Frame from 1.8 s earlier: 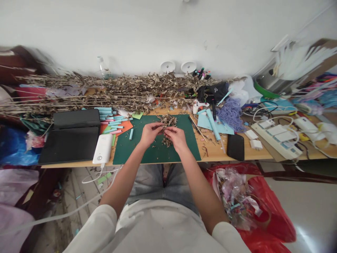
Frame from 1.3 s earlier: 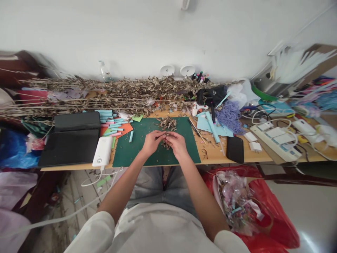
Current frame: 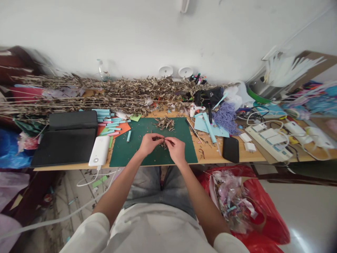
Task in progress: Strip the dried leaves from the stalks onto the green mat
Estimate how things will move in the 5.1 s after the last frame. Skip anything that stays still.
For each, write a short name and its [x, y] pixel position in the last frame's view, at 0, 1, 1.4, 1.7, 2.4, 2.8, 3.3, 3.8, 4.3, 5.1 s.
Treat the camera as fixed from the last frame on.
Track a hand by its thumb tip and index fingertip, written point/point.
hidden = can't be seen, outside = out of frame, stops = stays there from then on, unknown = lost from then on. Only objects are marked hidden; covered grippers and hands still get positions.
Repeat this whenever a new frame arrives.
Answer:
right hand: [166, 140]/[164, 139] [170, 139]/[167, 138] [190, 172]/[190, 175] [172, 143]/[171, 139] [167, 140]/[164, 138] [168, 141]/[166, 140] [169, 141]/[166, 138] [167, 139]/[166, 136] [168, 141]/[165, 141] [168, 141]/[164, 140]

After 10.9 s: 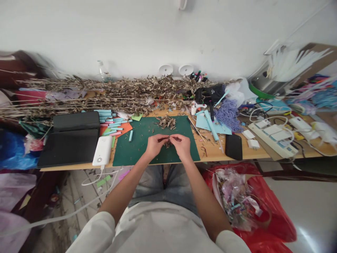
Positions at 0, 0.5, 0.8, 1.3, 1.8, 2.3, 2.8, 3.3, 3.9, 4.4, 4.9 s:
small clump of dried leaves: [167, 144] [167, 144] [167, 144] [167, 144] [167, 142] [166, 141] [169, 140] [168, 134] [164, 139] [164, 139] hidden
left hand: [168, 139]/[169, 137] [165, 139]/[168, 140] [165, 138]/[167, 139] [166, 139]/[170, 140] [165, 138]/[168, 138] [166, 146]/[168, 134] [146, 133]/[149, 131] [162, 132]/[169, 134] [168, 131]/[171, 131] [166, 131]/[169, 128] [165, 130]/[170, 125]
right hand: [170, 138]/[169, 137] [169, 140]/[166, 140] [171, 139]/[168, 139] [169, 139]/[167, 139] [173, 139]/[170, 139] [174, 137]/[168, 133] [160, 141]/[165, 136] [167, 131]/[165, 132] [167, 134]/[162, 134] [168, 129]/[163, 125] [164, 128]/[163, 118]

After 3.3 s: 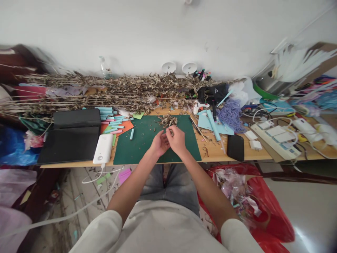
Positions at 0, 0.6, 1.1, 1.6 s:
left hand: [164, 131]/[171, 133] [169, 130]/[173, 130] [167, 130]/[171, 127] [166, 129]/[171, 124]
right hand: [169, 130]/[167, 131] [169, 133]/[164, 133] [170, 129]/[165, 124] [167, 127]/[166, 116]

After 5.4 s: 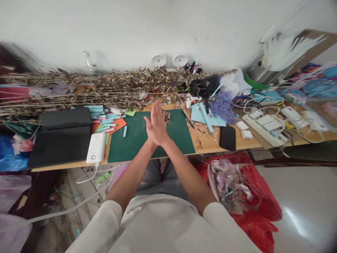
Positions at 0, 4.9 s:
right hand: [149, 123]/[158, 105] [158, 115]/[161, 103]

